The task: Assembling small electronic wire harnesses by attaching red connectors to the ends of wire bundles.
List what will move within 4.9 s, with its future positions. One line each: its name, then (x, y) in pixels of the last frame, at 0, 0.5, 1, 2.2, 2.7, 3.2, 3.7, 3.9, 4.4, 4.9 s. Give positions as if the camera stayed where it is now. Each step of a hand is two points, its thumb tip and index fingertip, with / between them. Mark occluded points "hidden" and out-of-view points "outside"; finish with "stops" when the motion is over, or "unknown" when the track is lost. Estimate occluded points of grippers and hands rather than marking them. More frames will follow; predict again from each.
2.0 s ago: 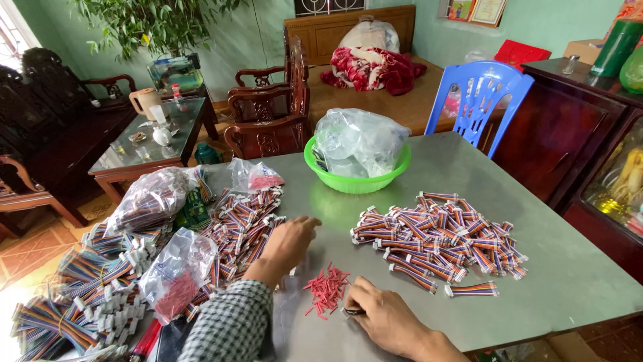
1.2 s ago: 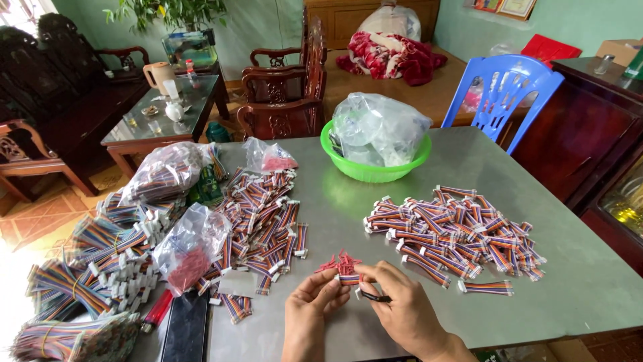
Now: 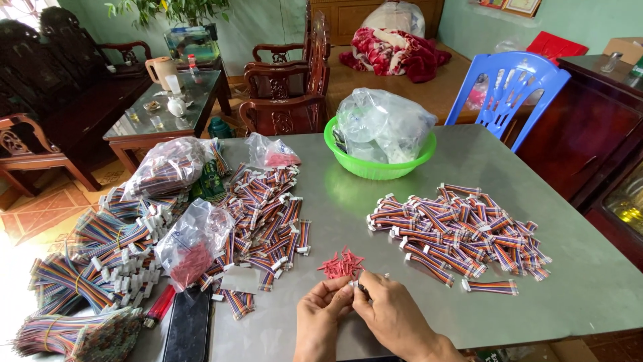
small black hand tool: (365, 292) (378, 268) (374, 267) (366, 295) (365, 285) (356, 284) (402, 257) (377, 274) (384, 267) (372, 292)
multicolored ribbon wire harness: hidden hidden (305, 231) (345, 282) (353, 283) (349, 278) hidden hidden hidden hidden
multicolored ribbon wire harness: hidden hidden hidden hidden hidden hidden hidden (296, 229) (316, 238) (342, 270)
left hand: (349, 289)/(349, 281) (341, 273)/(338, 259) (300, 242)/(303, 237) (343, 283)/(345, 276) (345, 283)/(344, 277) (343, 282)/(343, 277) (306, 238)/(285, 231) (296, 237)/(294, 234) (292, 232)/(295, 221) (327, 274)/(331, 264)
right hand: (361, 289)/(368, 297) (381, 274)/(380, 273) (360, 274)/(364, 266) (351, 293)/(344, 277) (359, 286)/(372, 294) (352, 285)/(361, 293) (390, 259)/(389, 249) (361, 285)/(365, 276) (377, 270)/(364, 258) (359, 278)/(349, 265)

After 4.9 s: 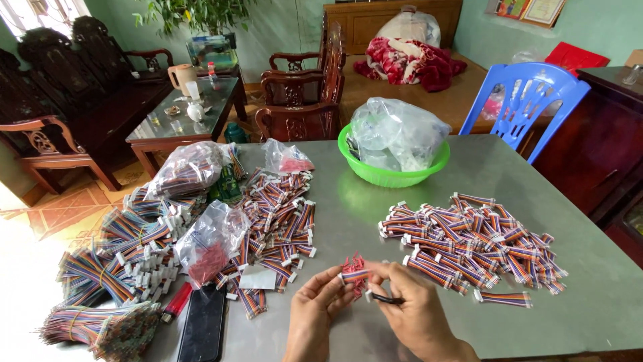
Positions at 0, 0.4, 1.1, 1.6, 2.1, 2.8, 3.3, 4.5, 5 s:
small black hand tool: (385, 299) (376, 302) (378, 293) (369, 295) (375, 281) (383, 263) (401, 293) (387, 295) (379, 299)
multicolored ribbon wire harness: (355, 276) (357, 289) (364, 290) (362, 289) hidden hidden hidden hidden hidden
multicolored ribbon wire harness: hidden hidden hidden hidden hidden (278, 228) (355, 264) (358, 286) (359, 291)
left hand: (340, 280)/(343, 270) (354, 288)/(356, 281) (354, 288)/(354, 284) (357, 292)/(357, 285) (322, 261)/(319, 239) (281, 229)/(287, 220) (330, 277)/(330, 268) (347, 286)/(347, 282) (355, 290)/(359, 284)
right hand: (372, 284)/(363, 271) (362, 297)/(355, 284) (372, 293)/(383, 302) (368, 296)/(373, 302) (405, 265)/(414, 247) (382, 264)/(383, 269) (380, 292)/(370, 284) (374, 297)/(366, 277) (364, 297)/(354, 282)

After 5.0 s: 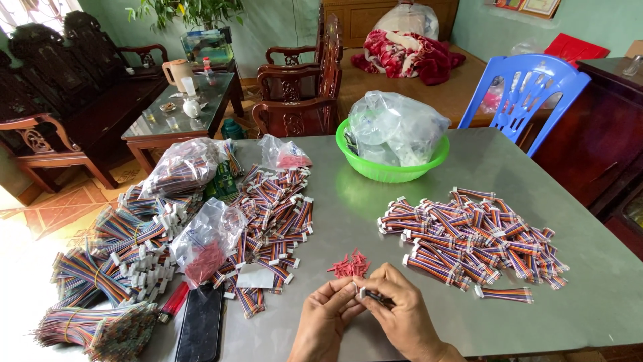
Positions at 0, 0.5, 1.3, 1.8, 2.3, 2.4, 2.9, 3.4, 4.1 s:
small black hand tool: (378, 297) (375, 291) (402, 261) (380, 275) (396, 276) (401, 276) (379, 301) (377, 288) (373, 282)
multicolored ribbon wire harness: hidden hidden hidden hidden (307, 214) (325, 225) (358, 280) stops
left hand: (353, 287)/(357, 281) (354, 287)/(354, 281) (322, 257)/(324, 242) (304, 245)/(307, 242) (300, 218)/(306, 216) (305, 239)/(307, 227) (348, 280)/(349, 271) (352, 284)/(354, 278) (351, 282)/(351, 278)
right hand: (363, 294)/(352, 279) (370, 292)/(380, 300) (402, 269)/(403, 264) (369, 281)/(369, 276) (389, 281)/(377, 276) (395, 280)/(382, 273) (371, 285)/(364, 273) (360, 300)/(357, 279) (364, 295)/(367, 281)

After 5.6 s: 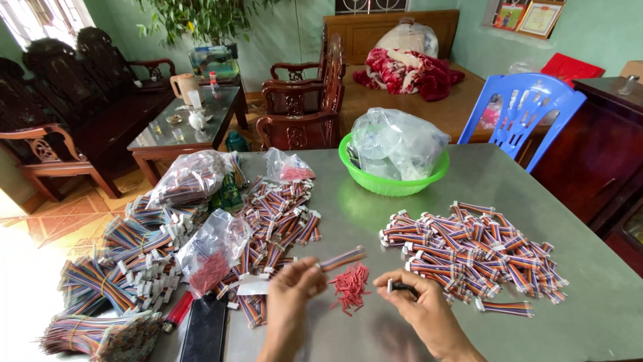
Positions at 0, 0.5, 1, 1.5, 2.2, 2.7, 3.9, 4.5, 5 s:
small black hand tool: (403, 288) (381, 310) (384, 297) (382, 302) (379, 290) (384, 291) (384, 315) (384, 301) (372, 304)
multicolored ribbon wire harness: (341, 259) (363, 294) (365, 294) (368, 299) hidden hidden hidden hidden hidden
left hand: (318, 270)/(318, 263) (355, 293)/(355, 285) (356, 294)/(356, 288) (359, 297)/(360, 291) (355, 295)/(355, 283) (297, 263)/(296, 257) (355, 294)/(356, 287) (357, 298)/(357, 292) (360, 302)/(360, 296)
right hand: (381, 293)/(374, 288) (371, 302)/(364, 289) (377, 298)/(385, 309) (376, 302)/(393, 314) (387, 297)/(376, 291) (369, 298)/(372, 291) (374, 300)/(368, 287) (375, 300)/(386, 312) (372, 306)/(379, 314)

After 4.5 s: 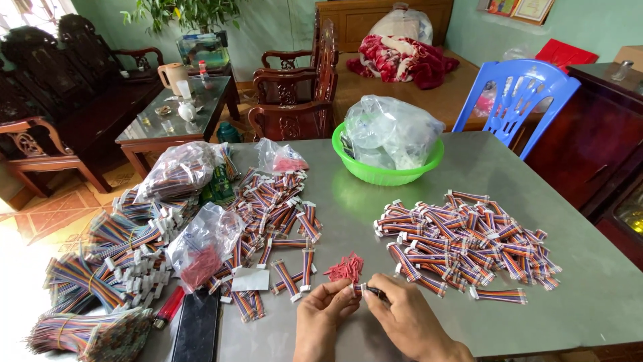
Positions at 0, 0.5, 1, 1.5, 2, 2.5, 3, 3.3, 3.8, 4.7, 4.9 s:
small black hand tool: (376, 293) (365, 296) (365, 286) (366, 277) (385, 275) (388, 298) (374, 304) (371, 302) (371, 297) (383, 267) (378, 273)
multicolored ribbon wire harness: (306, 268) (306, 268) (306, 268) (297, 256) (320, 255) (354, 287) (357, 292) (353, 293) (361, 293) hidden hidden
left hand: (349, 290)/(349, 284) (353, 294)/(352, 288) (317, 297)/(298, 279) (293, 274)/(284, 282) (305, 275)/(306, 270) (342, 288)/(341, 277) (350, 293)/(349, 285) (350, 293)/(351, 287) (355, 295)/(354, 287) (311, 294)/(289, 298) (298, 294)/(285, 297)
right hand: (367, 292)/(378, 304) (364, 298)/(371, 305) (393, 265)/(400, 242) (358, 283)/(358, 277) (381, 281)/(368, 277) (375, 300)/(361, 287) (363, 303)/(352, 287) (358, 304)/(349, 285) (366, 298)/(377, 306) (381, 274)/(374, 268) (366, 280)/(368, 274)

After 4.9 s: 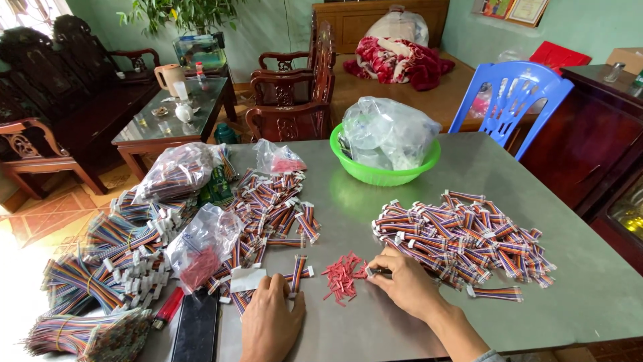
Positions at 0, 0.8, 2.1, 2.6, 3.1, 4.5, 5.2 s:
small black hand tool: (380, 271) (347, 277) (371, 302) (370, 292) (364, 296) (380, 280) (377, 303)
multicolored ribbon wire harness: (297, 275) (299, 252) (351, 295) (355, 289) (355, 289) hidden hidden
multicolored ribbon wire harness: (291, 278) (291, 278) (291, 278) (291, 278) (291, 278) (319, 241) (355, 288)
left hand: (301, 293)/(288, 296) (289, 273)/(283, 270) (347, 292)/(353, 284) (346, 292)/(347, 284) (349, 294)/(349, 287) (316, 262)/(319, 260) (344, 289)/(344, 278)
right hand: (368, 279)/(369, 273) (354, 279)/(343, 269) (353, 299)/(345, 282) (365, 294)/(381, 305) (359, 295)/(368, 305) (364, 284)/(368, 283) (367, 293)/(358, 278)

